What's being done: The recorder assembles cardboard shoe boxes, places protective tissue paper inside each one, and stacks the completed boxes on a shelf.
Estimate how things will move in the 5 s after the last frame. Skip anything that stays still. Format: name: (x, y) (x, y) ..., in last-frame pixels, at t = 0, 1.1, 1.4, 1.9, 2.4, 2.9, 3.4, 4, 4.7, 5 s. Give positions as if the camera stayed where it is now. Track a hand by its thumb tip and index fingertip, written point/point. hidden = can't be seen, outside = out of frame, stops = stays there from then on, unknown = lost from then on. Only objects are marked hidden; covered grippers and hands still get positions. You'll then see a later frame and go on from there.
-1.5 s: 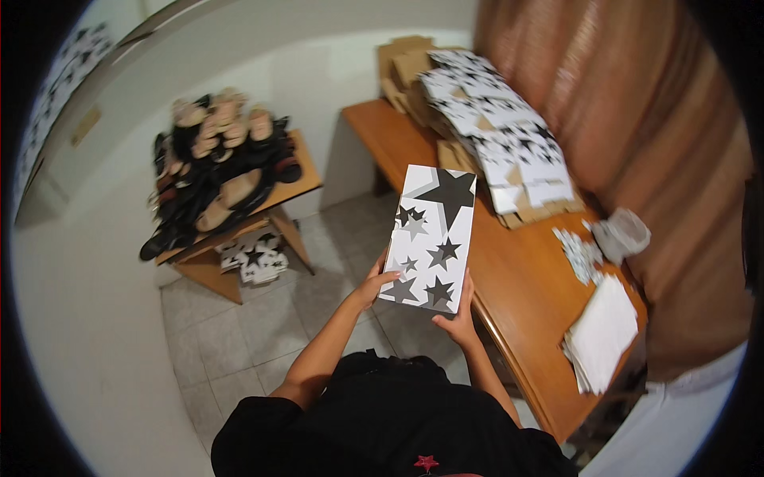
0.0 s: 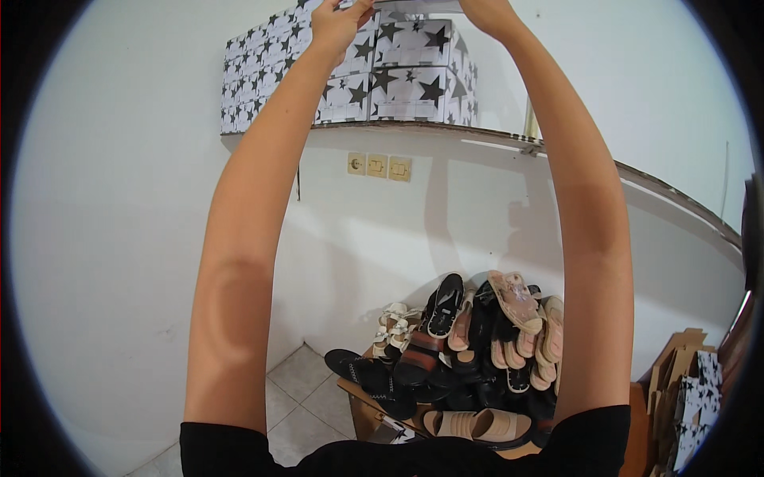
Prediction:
left hand: outside (417, 29)/(388, 6) (424, 26)/(387, 7) (564, 20)/(528, 3) unknown
right hand: outside (450, 1)/(475, 19) (447, 11)/(489, 12) (638, 265)/(658, 237) unknown

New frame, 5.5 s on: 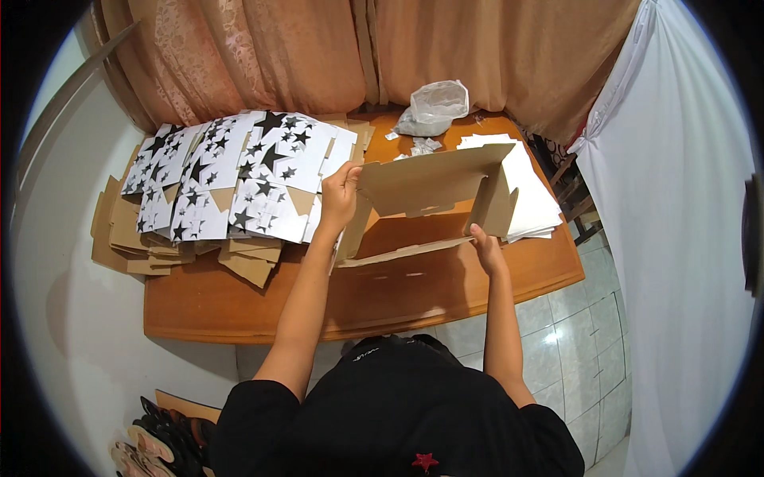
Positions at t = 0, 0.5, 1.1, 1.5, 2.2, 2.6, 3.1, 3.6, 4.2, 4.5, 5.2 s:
star-patterned shoe box: (420, 205) (439, 227) (450, 253) (440, 251) (456, 253) (458, 255) (456, 240) (444, 237) (439, 231) (436, 231) (448, 226)
left hand: (356, 166)/(359, 172) (353, 230)/(338, 212) (405, 279)/(398, 240) (371, 229)/(367, 229) (393, 262)/(389, 255) (420, 286)/(401, 259) (388, 236)/(379, 220) (374, 262)/(370, 237) (394, 267)/(367, 242) (400, 282)/(360, 242) (410, 278)/(377, 242)
right hand: (468, 226)/(475, 215) (477, 225)/(466, 225) (452, 240)/(465, 225) (478, 245)/(464, 249) (484, 249)/(473, 247) (484, 253)/(476, 256) (501, 252)/(507, 245) (497, 248)/(506, 245) (497, 244)/(508, 220) (486, 235)/(496, 206) (476, 252)/(476, 224)

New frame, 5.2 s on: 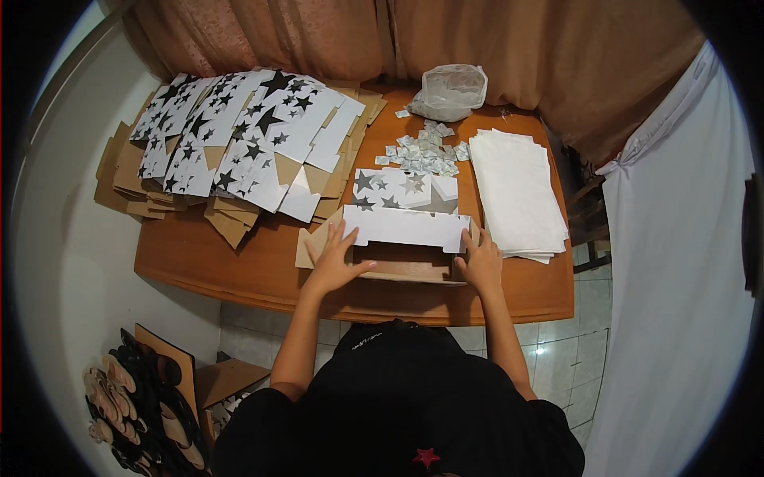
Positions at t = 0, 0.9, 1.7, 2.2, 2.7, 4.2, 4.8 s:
star-patterned shoe box: (406, 236) (403, 252) (387, 255) (392, 254) (391, 253) (400, 243) (384, 225)
right hand: (459, 260)/(467, 230) (449, 246)/(462, 232) (430, 247)/(459, 210) (428, 246)/(451, 210) (426, 246)/(452, 210) (434, 243)/(442, 212) (440, 235)/(456, 202)

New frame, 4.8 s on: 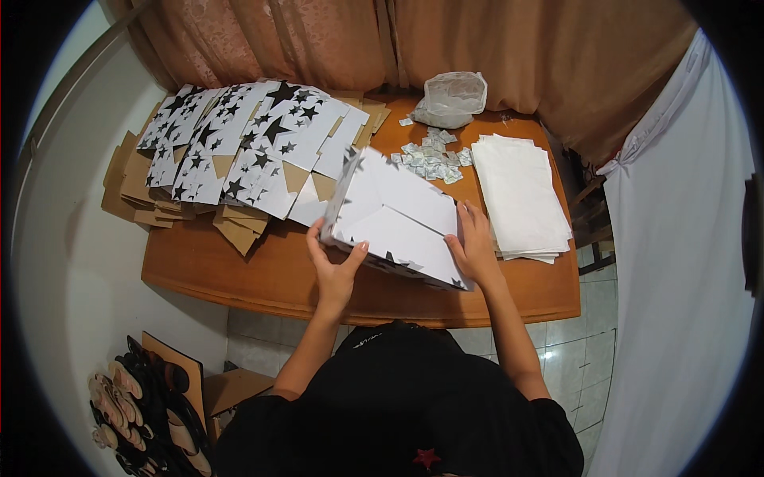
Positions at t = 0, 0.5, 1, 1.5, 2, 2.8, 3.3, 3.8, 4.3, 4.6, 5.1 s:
star-patterned shoe box: (396, 221) (395, 209) (411, 209) (422, 207) (413, 195) stops
white tissue paper sheet: (521, 196) (521, 196) (521, 196) (521, 196) (524, 193) (461, 179) (411, 201) (412, 202) (413, 208) stops
left hand: (365, 245)/(330, 221) (437, 263)/(448, 248) (428, 261)/(428, 235) (418, 262)/(417, 240) (504, 225)/(497, 211) (424, 201)/(431, 177) (375, 229)/(366, 206) (427, 241)/(426, 223) (423, 246)/(420, 250) (423, 241)/(417, 255) (420, 250)/(415, 247)
right hand: (446, 237)/(462, 205) (497, 200)/(484, 196) (473, 213)/(458, 213) (490, 246)/(503, 227) (514, 235)/(517, 240) (506, 225)/(520, 212) (459, 215)/(465, 197) (421, 186)/(417, 161) (424, 195)/(425, 168) (422, 196)/(422, 168) (455, 182)/(465, 168)

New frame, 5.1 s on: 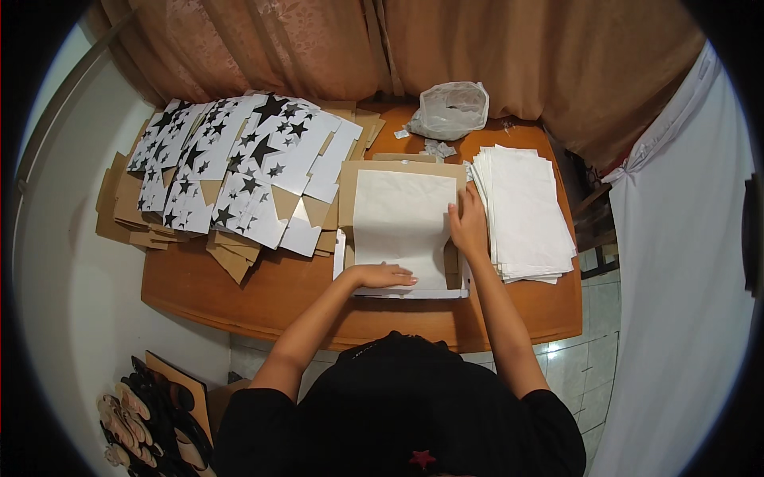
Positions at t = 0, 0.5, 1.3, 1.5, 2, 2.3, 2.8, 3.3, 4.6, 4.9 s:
white tissue paper sheet: (403, 235) (399, 247) (397, 250) (399, 244) (396, 242) (399, 243) (401, 239) (391, 257) (395, 271) (394, 268)
small silica gel packet: hidden hidden (463, 188) (461, 185) (397, 269) (397, 269) (397, 269) (397, 269) hidden hidden
left hand: (416, 279)/(412, 272) (426, 234)/(416, 208) (427, 242)/(416, 213) (413, 226)/(402, 201) (356, 214)/(341, 202) (366, 209)/(347, 198) (371, 217)/(365, 209) (349, 229)/(348, 224) (389, 283)/(378, 274) (363, 275)/(347, 248)
right hand: (453, 204)/(464, 188) (459, 198)/(458, 195) (466, 194)/(472, 195) (465, 192)/(468, 192) (434, 224)/(441, 214) (435, 212)/(455, 202) (442, 212)/(470, 189) (449, 227)/(451, 220) (411, 281)/(415, 276) (447, 220)/(461, 209)

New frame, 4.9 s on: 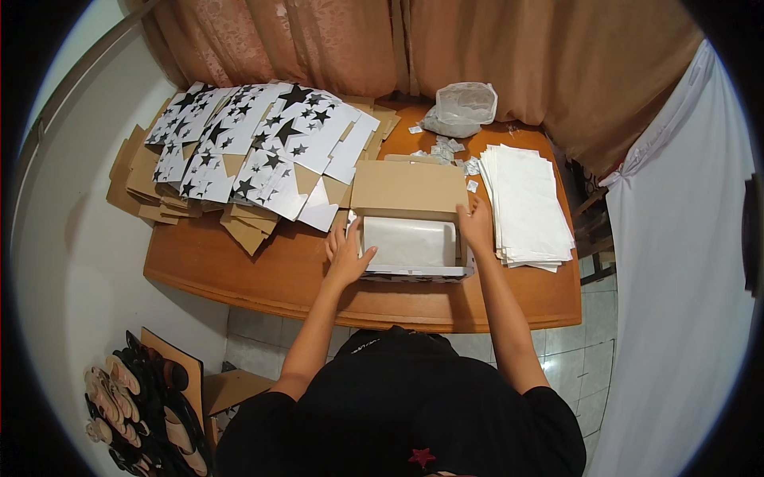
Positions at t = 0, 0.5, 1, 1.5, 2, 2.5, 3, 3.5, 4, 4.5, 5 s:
left hand: (376, 251)/(362, 226) (378, 263)/(353, 226) (410, 272)/(401, 255) (397, 284)/(403, 264) (393, 280)/(404, 266) (395, 275)/(404, 263) (406, 253)/(404, 243) (407, 255)/(404, 231) (406, 261)/(406, 231) (406, 258)/(404, 232) (407, 258)/(385, 235)
right hand: (457, 204)/(469, 196) (496, 203)/(479, 196) (462, 258)/(472, 238) (444, 259)/(457, 239) (443, 260)/(446, 244) (442, 262)/(445, 245) (419, 252)/(422, 250) (420, 253)/(421, 249) (418, 258)/(418, 252) (414, 256)/(421, 246) (441, 225)/(454, 205)

